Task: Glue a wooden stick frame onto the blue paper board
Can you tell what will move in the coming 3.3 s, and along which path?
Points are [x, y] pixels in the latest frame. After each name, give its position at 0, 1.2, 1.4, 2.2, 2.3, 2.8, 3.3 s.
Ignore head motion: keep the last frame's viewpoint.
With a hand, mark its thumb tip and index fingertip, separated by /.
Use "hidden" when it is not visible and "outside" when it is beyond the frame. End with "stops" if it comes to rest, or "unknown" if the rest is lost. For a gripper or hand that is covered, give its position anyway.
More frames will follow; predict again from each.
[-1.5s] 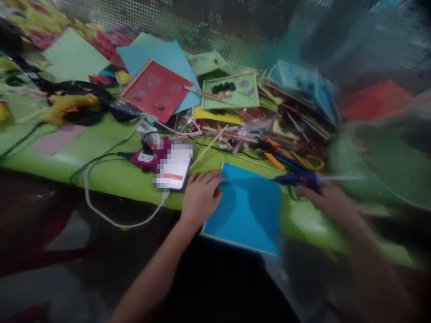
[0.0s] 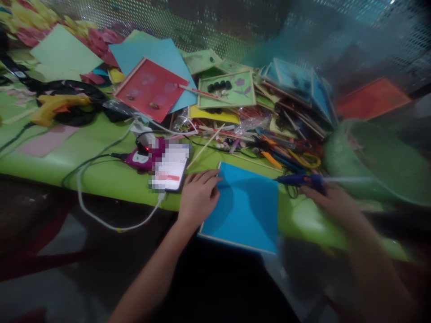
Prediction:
right hand: [300, 188]/[304, 193] [299, 187]/[309, 193] [304, 189]/[310, 193] [304, 189]/[312, 194] [304, 190]/[313, 195] [302, 188]/[314, 196] [297, 187]/[309, 195]

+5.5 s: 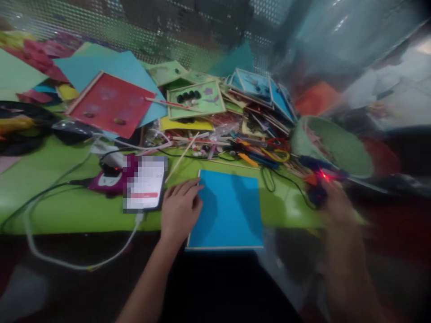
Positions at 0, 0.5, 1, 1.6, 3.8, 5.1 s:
blue hot glue gun: [322, 171] [331, 191] [314, 188] stops
thin wooden stick: [181, 157] [181, 157] [181, 157] [179, 162] [219, 171] [227, 171]
left hand: [195, 194]/[204, 188] [195, 194]/[204, 187] [194, 194]/[204, 186] [195, 195]/[203, 187] [194, 180]/[201, 170] [193, 181]/[200, 170]
right hand: [318, 176]/[309, 181] [314, 187]/[309, 198] [312, 181]/[313, 186] [193, 148]/[189, 148] [236, 171]/[229, 174] [253, 182]/[246, 176]

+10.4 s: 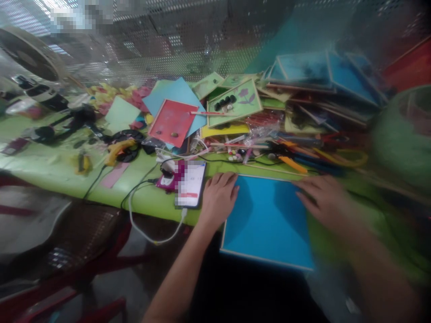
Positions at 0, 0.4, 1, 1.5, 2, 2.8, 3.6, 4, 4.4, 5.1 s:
blue paper board: [267, 219] [265, 219] [266, 219] [267, 220] [265, 220] [265, 217] [258, 213] [257, 215] [257, 217] [263, 214]
thin wooden stick: [265, 178] [265, 178] [265, 178] [266, 178] [264, 177] [265, 178] [256, 177] [251, 177] [250, 178] [239, 181]
left hand: [236, 185]/[237, 175] [236, 186]/[239, 174] [236, 185]/[239, 175] [237, 186]/[239, 174] [231, 183]/[235, 174] [231, 183]/[234, 173] [218, 186]/[226, 173] [217, 188]/[223, 178] [216, 186]/[221, 181] [214, 198]/[216, 194]
right hand: [297, 192]/[290, 183] [298, 191]/[290, 181] [297, 192]/[290, 183] [296, 193]/[289, 183] [298, 192]/[290, 182] [304, 188]/[297, 184] [307, 185]/[301, 181] [307, 185]/[301, 180] [291, 232]/[280, 221] [299, 244]/[287, 235]

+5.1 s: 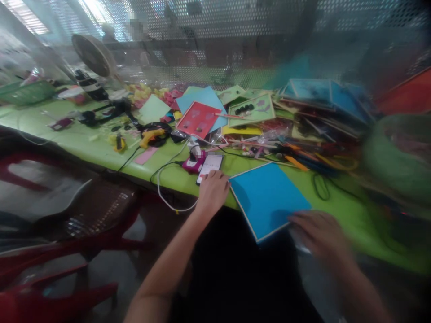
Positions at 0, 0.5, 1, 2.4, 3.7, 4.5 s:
thin wooden stick: [251, 170] [241, 182] [239, 183] [235, 183] [244, 165] [240, 194]
left hand: [228, 182]/[229, 180] [227, 202]/[227, 206] [235, 190]/[241, 180] [228, 201]/[233, 196] [253, 181]/[253, 171] [245, 171]/[249, 170]
right hand: [296, 225]/[287, 218] [306, 205]/[296, 199] [300, 197]/[295, 185] [305, 194]/[299, 185] [283, 163]/[283, 164] [284, 167]/[281, 168]

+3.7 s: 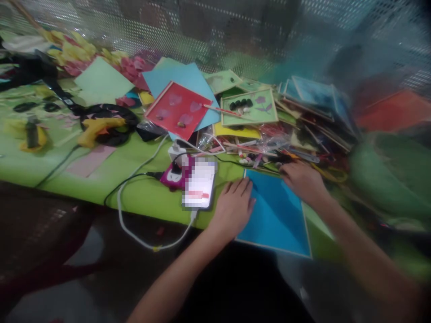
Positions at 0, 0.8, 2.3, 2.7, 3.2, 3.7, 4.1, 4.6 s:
blue paper board: [273, 212] [280, 221] [277, 220] [279, 223] [282, 221] [288, 221] stops
thin wooden stick: [244, 178] [243, 215] [244, 215] [244, 215] [248, 215] stops
thin wooden stick: [267, 173] [267, 180] [277, 183] [274, 183] [275, 182] [277, 179] [275, 181] [277, 183]
left hand: [255, 198]/[253, 183] [244, 184]/[248, 182] [244, 185]/[248, 178] [244, 185]/[248, 177] [251, 182]/[254, 172] [252, 161]/[255, 164] [252, 170]/[253, 173] [251, 178]/[252, 179]
right hand: [283, 173]/[281, 173] [285, 180]/[281, 179] [306, 179]/[302, 181] [296, 188]/[299, 191] [299, 184]/[301, 187] [300, 184]/[302, 187] [297, 186]/[299, 189] [307, 183]/[303, 186]

